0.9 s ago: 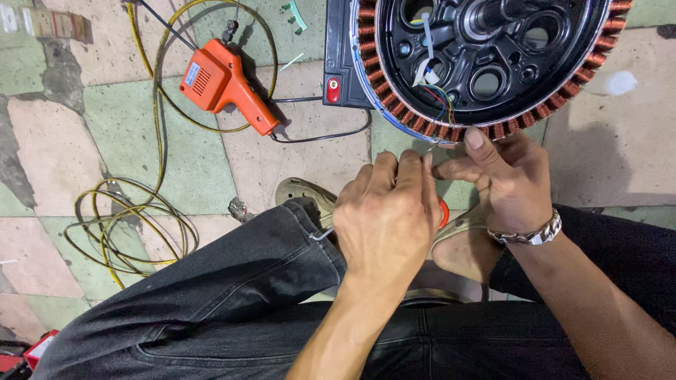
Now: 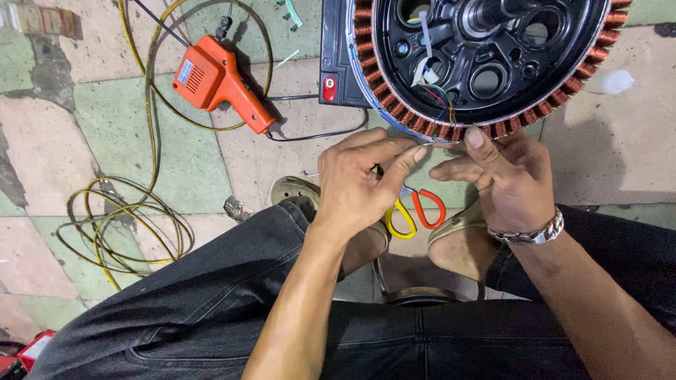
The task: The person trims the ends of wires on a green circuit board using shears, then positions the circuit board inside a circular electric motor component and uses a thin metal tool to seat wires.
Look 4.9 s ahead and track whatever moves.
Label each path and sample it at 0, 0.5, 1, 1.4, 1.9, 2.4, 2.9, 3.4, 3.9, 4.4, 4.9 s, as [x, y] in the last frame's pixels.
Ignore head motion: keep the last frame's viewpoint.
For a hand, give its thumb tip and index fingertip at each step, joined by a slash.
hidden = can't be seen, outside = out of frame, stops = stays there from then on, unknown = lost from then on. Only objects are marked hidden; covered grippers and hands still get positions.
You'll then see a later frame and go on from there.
thin metal rod tool with bent end: [372, 159] [363, 184] [376, 156] [362, 156] [364, 197] [355, 142] [340, 162] [345, 155] [353, 141] [347, 187] [344, 171]
left hand: [420, 154]/[417, 146] [408, 171]/[404, 151] [419, 154]/[417, 144] [411, 157]/[412, 140] [415, 181]/[407, 159] [408, 155]/[402, 155] [406, 163]/[397, 159] [407, 152]/[399, 150] [409, 167]/[403, 156] [400, 179]/[398, 170] [404, 158]/[395, 155]
right hand: [476, 133]/[456, 126] [467, 136]/[452, 140] [471, 139]/[451, 138] [470, 137]/[453, 139] [454, 137]/[451, 155] [458, 137]/[446, 132] [459, 135]/[445, 126] [455, 135]/[443, 135] [452, 136]/[453, 138] [457, 136]/[450, 112] [450, 135]/[440, 132]

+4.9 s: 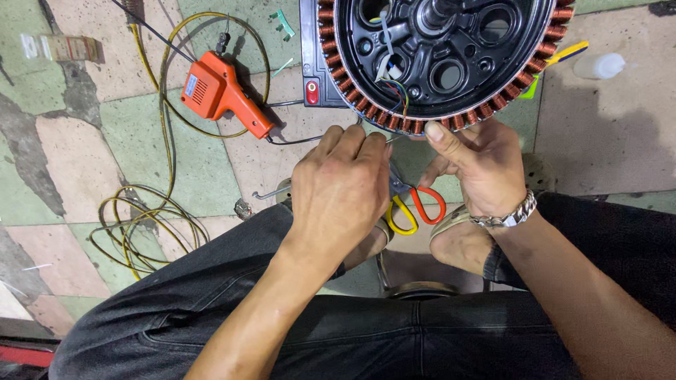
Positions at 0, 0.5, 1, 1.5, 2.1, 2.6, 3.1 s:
thin metal rod tool with bent end: [331, 167] [353, 160] [406, 205] [515, 187] [519, 177] [503, 187] [517, 185]
left hand: [387, 152]/[378, 150] [400, 163]/[389, 150] [414, 191]/[421, 181] [384, 123]/[400, 117] [400, 128]/[405, 115] [403, 123]/[398, 139] [403, 124]/[407, 117]
right hand: [435, 130]/[429, 128] [429, 126]/[430, 131] [425, 193]/[402, 211] [475, 177]/[472, 164] [440, 211]/[476, 176] [467, 182]/[447, 154] [455, 208]/[455, 152]

